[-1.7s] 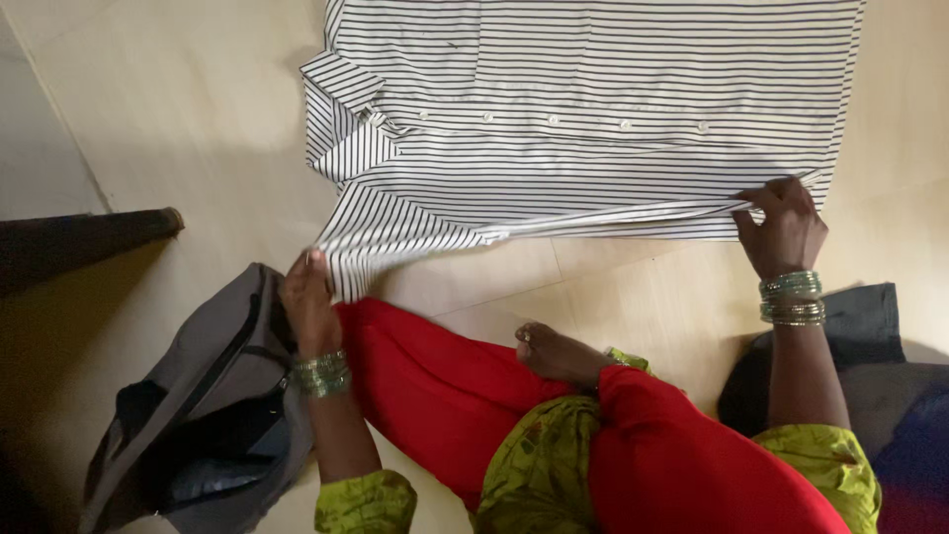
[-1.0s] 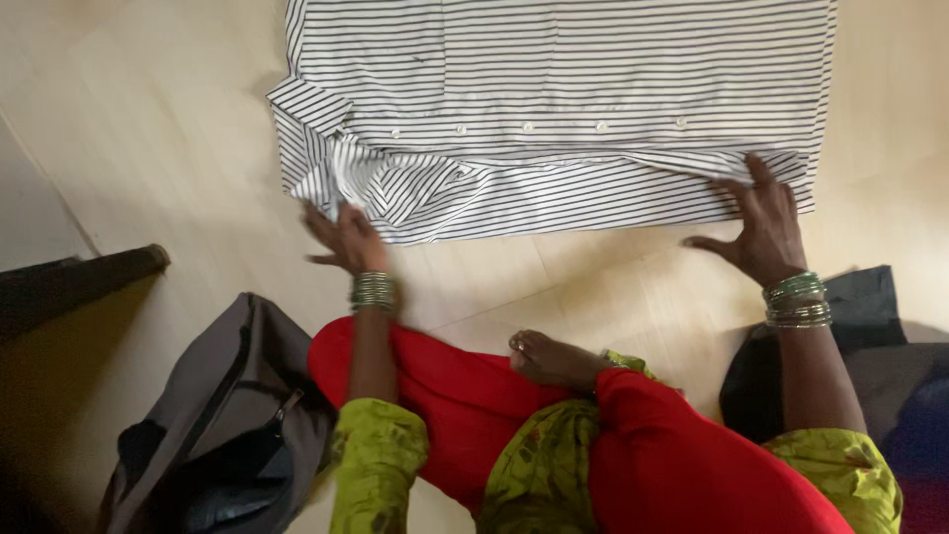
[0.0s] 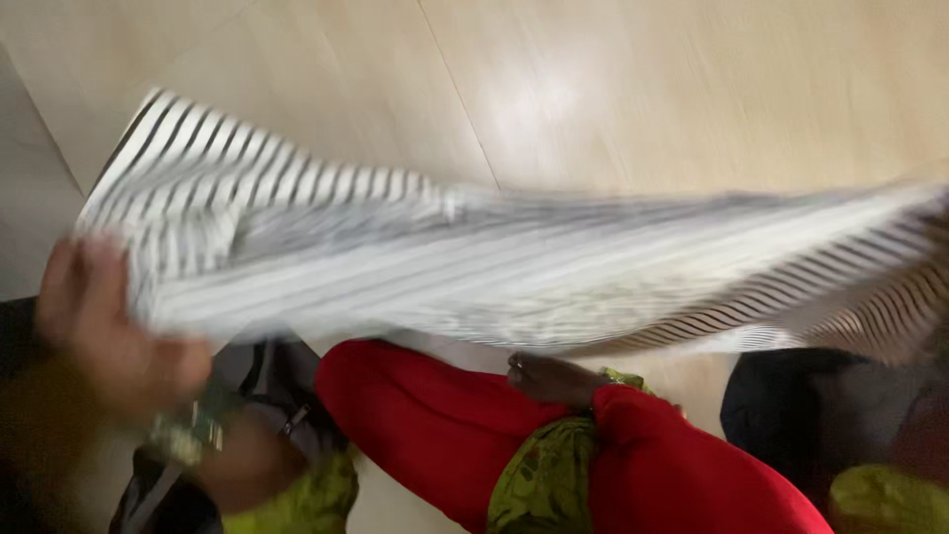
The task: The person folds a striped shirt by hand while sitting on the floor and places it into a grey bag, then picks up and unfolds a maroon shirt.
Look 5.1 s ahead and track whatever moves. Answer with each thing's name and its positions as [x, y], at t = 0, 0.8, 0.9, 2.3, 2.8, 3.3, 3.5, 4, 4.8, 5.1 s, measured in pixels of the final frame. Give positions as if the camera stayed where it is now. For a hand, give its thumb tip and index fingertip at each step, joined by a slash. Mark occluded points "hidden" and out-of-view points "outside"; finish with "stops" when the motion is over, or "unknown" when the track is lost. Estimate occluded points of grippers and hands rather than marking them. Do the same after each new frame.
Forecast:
black and white striped shirt: [504, 260] [567, 95] [573, 94] [555, 103] [596, 117] [580, 120] [580, 116] [577, 120] [596, 110] [647, 111]
left hand: [141, 248]/[139, 240] [368, 183]/[325, 184] [378, 210]/[336, 216] [377, 243]/[372, 242] [361, 239]/[353, 241] [358, 244]/[353, 248] [359, 246]/[355, 248] [362, 246]/[359, 249] [392, 244]/[381, 256] [476, 287]/[461, 294]
right hand: [840, 168]/[849, 166] [775, 145]/[812, 126] [772, 174]/[818, 162] [704, 191]/[701, 136] [839, 211]/[857, 202] [835, 102]/[847, 101] [881, 87]/[874, 87] [833, 49]/[856, 36] [816, 151]/[864, 118] [910, 142]/[943, 100]

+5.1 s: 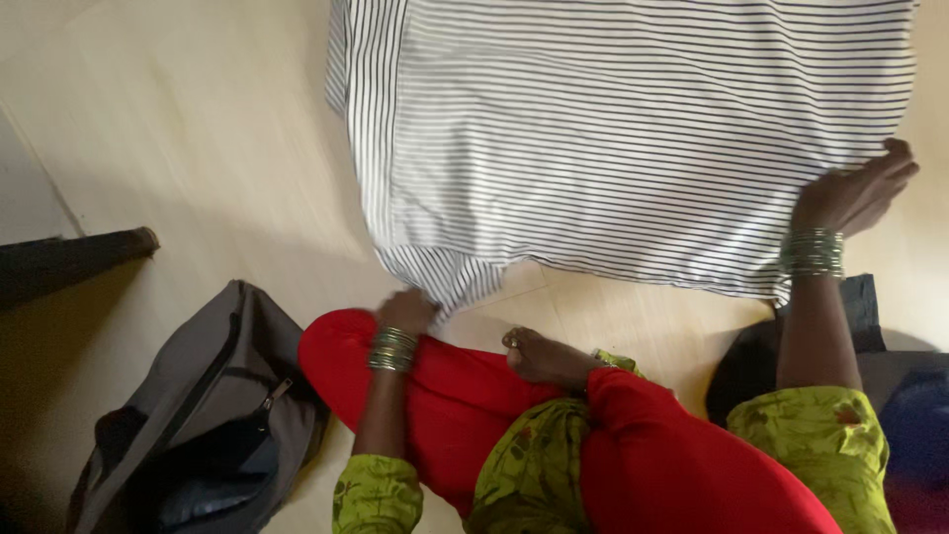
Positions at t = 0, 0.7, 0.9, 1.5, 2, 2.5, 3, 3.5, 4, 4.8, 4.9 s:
black and white striped shirt: [615, 136] [610, 136] [614, 139] [621, 133] [608, 127] [583, 129] [582, 125] [585, 122] [583, 134] [591, 124] [593, 123]
left hand: [438, 304]/[423, 309] [414, 174]/[393, 138] [413, 177]/[395, 140] [503, 211]/[493, 172] [451, 206]/[433, 169] [487, 223]/[468, 186] [482, 215]/[462, 180] [497, 208]/[479, 170] stops
right hand: [855, 184]/[887, 149] [657, 193]/[713, 148] [772, 190]/[843, 168] [583, 238]/[609, 187] [699, 209]/[766, 187] [577, 220]/[610, 177] [672, 193]/[728, 164] [568, 199]/[609, 152] [760, 201]/[830, 198] [714, 190]/[787, 160] [752, 192]/[823, 170]

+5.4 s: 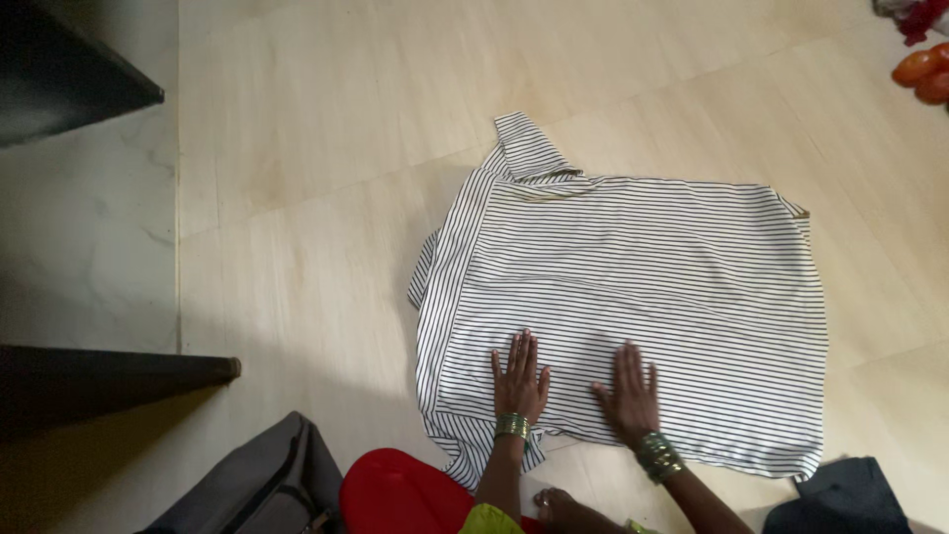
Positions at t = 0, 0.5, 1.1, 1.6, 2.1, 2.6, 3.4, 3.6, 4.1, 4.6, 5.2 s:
black and white striped shirt: [620, 314] [620, 319] [628, 318] [621, 308] [610, 322] [610, 328] [631, 330] [623, 331] [618, 330] [625, 329] [610, 332]
left hand: [548, 370]/[532, 337] [547, 373]/[532, 342] [553, 370]/[540, 338] [552, 367]/[537, 335] [582, 378]/[563, 348] [494, 375]/[477, 349] [629, 384]/[600, 349] [613, 404]/[594, 368] [597, 404]/[586, 368] [603, 360]/[573, 327] [585, 371]/[559, 341]
right hand: [596, 382]/[624, 348] [693, 362]/[735, 336] [589, 388]/[615, 350] [731, 380]/[776, 358] [601, 387]/[613, 355] [775, 397]/[818, 374] [642, 408]/[668, 370] [640, 406]/[667, 366] [606, 399]/[623, 358] [610, 399]/[626, 357] [604, 366]/[618, 329]

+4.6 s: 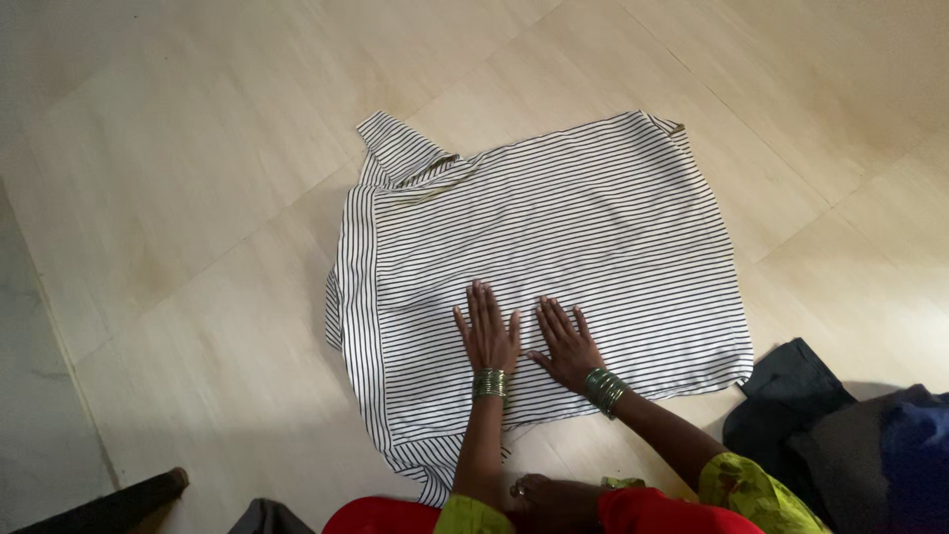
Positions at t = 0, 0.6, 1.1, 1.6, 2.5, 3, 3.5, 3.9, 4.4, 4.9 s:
black and white striped shirt: [534, 282] [521, 286] [528, 290] [526, 285] [516, 301] [508, 302] [506, 300] [510, 293] [507, 290] [528, 296]
left hand: [516, 317]/[482, 289] [503, 329]/[473, 304] [523, 279]/[493, 248] [512, 301]/[488, 272] [370, 330]/[351, 303] [419, 307]/[397, 289] [448, 309]/[432, 290] [448, 306]/[434, 289] [439, 307]/[426, 289] [440, 325]/[422, 301]
right hand: [528, 353]/[539, 309] [518, 322]/[529, 281] [525, 328]/[538, 285] [532, 295]/[537, 261] [674, 258]/[702, 228] [703, 208]/[707, 213] [656, 131]/[642, 150] [584, 164]/[611, 135] [614, 187]/[642, 153] [610, 346]/[639, 311]

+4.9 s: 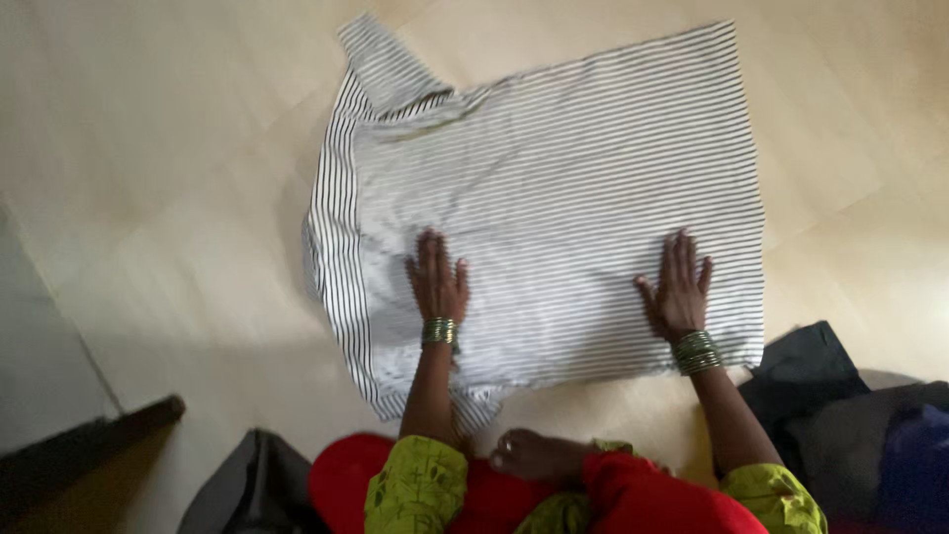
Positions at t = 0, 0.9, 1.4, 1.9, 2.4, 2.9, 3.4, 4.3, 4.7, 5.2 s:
black and white striped shirt: [549, 225] [538, 231] [512, 225] [488, 185] [509, 176] [511, 189] [505, 195] [517, 195] [510, 197] [507, 199]
left hand: [457, 261]/[436, 237] [358, 380]/[356, 394] [309, 340]/[298, 332] [304, 251]/[278, 245] [348, 282]/[328, 290] [325, 269]/[320, 273] [300, 246]/[294, 250] [446, 271]/[423, 233] [441, 270]/[420, 233] [432, 288]/[408, 257]
right hand: [638, 275]/[672, 236] [718, 344]/[736, 357] [745, 324]/[742, 320] [732, 200]/[728, 193] [644, 259]/[642, 256] [434, 297]/[425, 271] [431, 281]/[422, 248] [630, 240]/[668, 200] [671, 235]/[715, 198] [673, 241]/[714, 205]

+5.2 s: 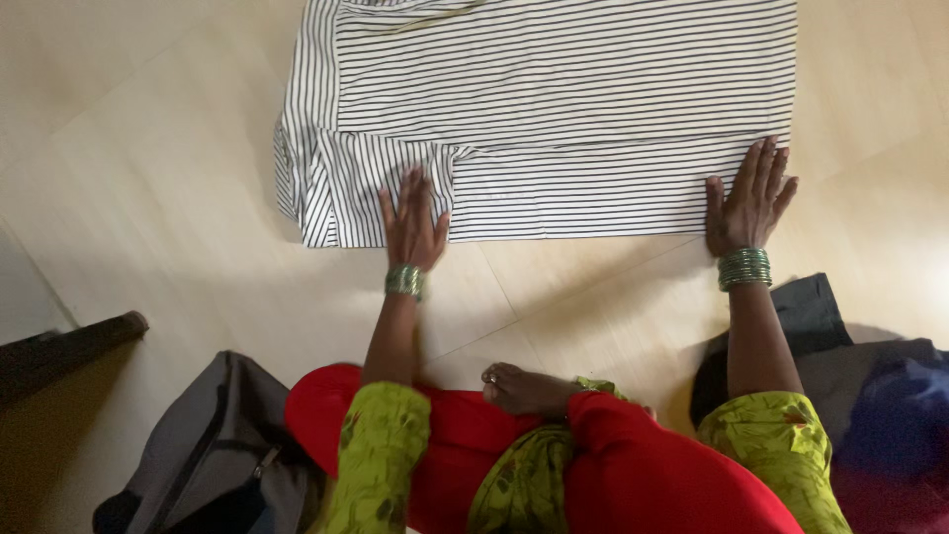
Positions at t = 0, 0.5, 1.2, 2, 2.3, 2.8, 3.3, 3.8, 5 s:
black and white striped shirt: [541, 116] [546, 133] [565, 194] [486, 162] [490, 181] [563, 245] [577, 261] [578, 265] [569, 269]
left hand: [450, 209]/[428, 172] [349, 240]/[342, 255] [387, 310]/[357, 322] [280, 116]/[224, 68] [296, 119]/[278, 103] [360, 248]/[353, 227] [415, 268]/[374, 225] [401, 290]/[389, 268] [416, 294]/[404, 297]
right hand: [714, 175]/[763, 142] [744, 237]/[786, 226] [727, 303]/[772, 287] [655, 21]/outside [670, 34]/[663, 18] [751, 239]/[747, 224] [584, 267]/[585, 256] [475, 283]/[472, 274] [521, 243]/[509, 247]

